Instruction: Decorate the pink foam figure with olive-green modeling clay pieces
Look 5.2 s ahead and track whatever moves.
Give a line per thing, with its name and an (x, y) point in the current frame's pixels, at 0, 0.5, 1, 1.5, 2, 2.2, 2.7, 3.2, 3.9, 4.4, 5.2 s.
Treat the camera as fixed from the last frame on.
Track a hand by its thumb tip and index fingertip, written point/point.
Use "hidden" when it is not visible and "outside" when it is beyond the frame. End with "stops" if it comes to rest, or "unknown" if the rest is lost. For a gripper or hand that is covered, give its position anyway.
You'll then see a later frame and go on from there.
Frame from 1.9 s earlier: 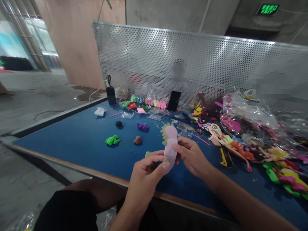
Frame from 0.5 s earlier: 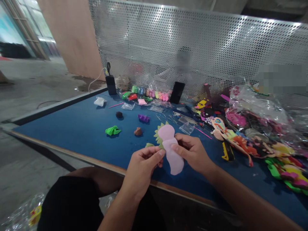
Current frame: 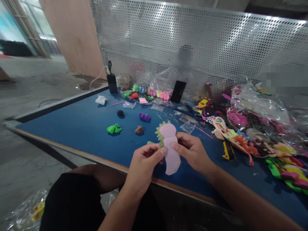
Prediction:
pink foam dinosaur figure: (171, 148) (171, 150) (171, 151) (169, 151) (170, 149) (170, 153) (168, 154) (161, 135) (167, 144) (173, 152) (173, 152)
olive-green clay lump: (150, 143) (150, 143) (150, 143) (150, 143) (150, 143) (150, 143) (150, 143) (150, 143) (150, 143) (155, 149) (155, 145)
left hand: (167, 149)/(164, 151) (167, 148)/(166, 150) (167, 148)/(167, 153) (166, 148)/(164, 150) (169, 146)/(168, 148) (170, 146)/(169, 148) (171, 147)/(168, 152) (165, 142)/(163, 142) (158, 156)/(157, 144) (152, 154)/(152, 142) (154, 149)/(152, 142)
right hand: (172, 144)/(171, 146) (169, 147)/(170, 149) (168, 146)/(169, 148) (168, 146)/(167, 148) (169, 142)/(167, 144) (170, 143)/(166, 141) (171, 142)/(167, 141) (174, 141)/(171, 129) (171, 135)/(173, 124) (176, 137)/(179, 134) (173, 139)/(178, 137)

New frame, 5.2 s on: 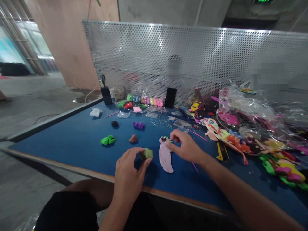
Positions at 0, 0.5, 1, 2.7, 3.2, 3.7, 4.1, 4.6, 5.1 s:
olive-green clay lump: (147, 154) (158, 154) (156, 148) hidden hidden (150, 165) (152, 160) (153, 150) (162, 145)
left hand: (147, 158)/(145, 151) (152, 157)/(153, 156) (145, 154)/(145, 150) unknown
right hand: (166, 145)/(170, 143) (154, 158)/(153, 152) (159, 146)/(157, 140) (167, 99)/(171, 99) (160, 102)/(166, 95) (144, 180)/(142, 157) (154, 162)/(152, 162) (155, 168)/(153, 144) (157, 146)/(153, 143)

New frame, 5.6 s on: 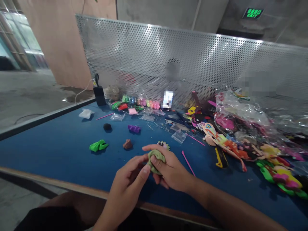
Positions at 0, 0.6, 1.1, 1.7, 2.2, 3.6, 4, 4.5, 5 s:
olive-green clay lump: (156, 160) (157, 157) (155, 159) (154, 161) (157, 160) (157, 163) (164, 154) (166, 158) (138, 166)
thin olive-green clay strip: hidden hidden hidden hidden hidden hidden (142, 160) (142, 161) (128, 157)
left hand: (150, 165)/(153, 154) (138, 159)/(136, 153) (146, 165)/(148, 157) (144, 163)/(143, 156) (141, 160)/(143, 161) (145, 156)/(141, 158) (139, 154)/(139, 159) (138, 155)/(139, 160) (124, 157)/(127, 153)
right hand: (150, 155)/(142, 152) (154, 150)/(148, 154) (152, 153)/(148, 149) (153, 155)/(153, 154) (148, 165)/(153, 156) (148, 163)/(147, 155) (156, 152)/(161, 145) (163, 136)/(166, 154) (143, 169)/(142, 144)

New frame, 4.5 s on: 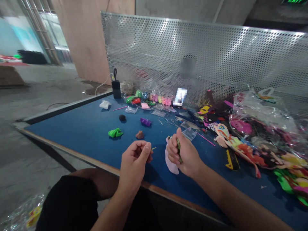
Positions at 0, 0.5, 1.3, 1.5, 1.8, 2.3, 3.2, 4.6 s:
olive-green clay lump: (178, 146) (153, 150) stops
thin olive-green clay strip: (153, 149) (142, 143) (154, 148) (155, 149) (157, 150) (160, 151) (157, 150) (158, 152)
left hand: (150, 143)/(150, 147) (139, 143)/(140, 141) (154, 150)/(154, 143) (155, 151)/(156, 150) (155, 153)/(159, 153) (153, 148)/(153, 154) (157, 149)/(158, 157) (156, 154)/(162, 150)
right hand: (175, 129)/(176, 146) (153, 156)/(154, 134) (158, 148)/(153, 148) (154, 156)/(151, 153) (158, 153)/(151, 150) (157, 154)/(159, 153) (161, 150)/(155, 149) (159, 153)/(157, 160)

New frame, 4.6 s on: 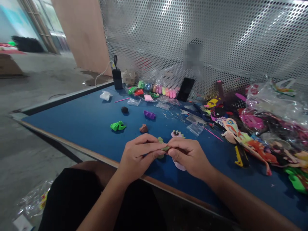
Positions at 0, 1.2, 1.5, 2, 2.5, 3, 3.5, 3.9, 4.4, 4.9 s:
thin olive-green clay strip: (166, 149) (160, 135) (156, 134) (151, 135) (163, 146) (159, 148) (162, 147) (163, 148) (163, 150) (164, 151)
left hand: (163, 150)/(170, 146) (148, 136)/(149, 137) (141, 133)/(143, 133) (147, 136)/(148, 134) (159, 149)/(165, 143) (159, 149)/(158, 149) (160, 150)/(166, 148) (161, 150)/(160, 149) (163, 153)/(168, 151) (162, 154)/(171, 147)
right hand: (167, 150)/(164, 157) (173, 135)/(171, 138) (171, 139)/(168, 140) (167, 154)/(156, 149) (163, 145)/(160, 143) (159, 151)/(157, 147) (163, 147)/(166, 145) (158, 152)/(158, 147) (160, 147)/(164, 155) (164, 145)/(160, 151)

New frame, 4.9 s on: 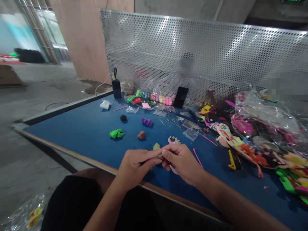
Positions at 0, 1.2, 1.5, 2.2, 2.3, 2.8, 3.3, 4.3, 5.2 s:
thin olive-green clay strip: (160, 156) (160, 157) (160, 157) (156, 166) (158, 162) (154, 158) (155, 157) (156, 159) (153, 156)
left hand: (159, 159)/(166, 152) (159, 159)/(164, 155) (161, 158)/(166, 155) (155, 166)/(162, 162) (154, 165)/(159, 161) (157, 163)/(161, 152) (155, 161)/(160, 154) (155, 161)/(159, 156) (152, 160)/(155, 155)
right hand: (160, 150)/(156, 156) (159, 152)/(162, 165) (159, 156)/(163, 164) (154, 165)/(159, 167) (157, 161)/(157, 166) (155, 158)/(158, 166) (155, 156)/(157, 165) (156, 157)/(159, 167) (163, 149)/(160, 154)

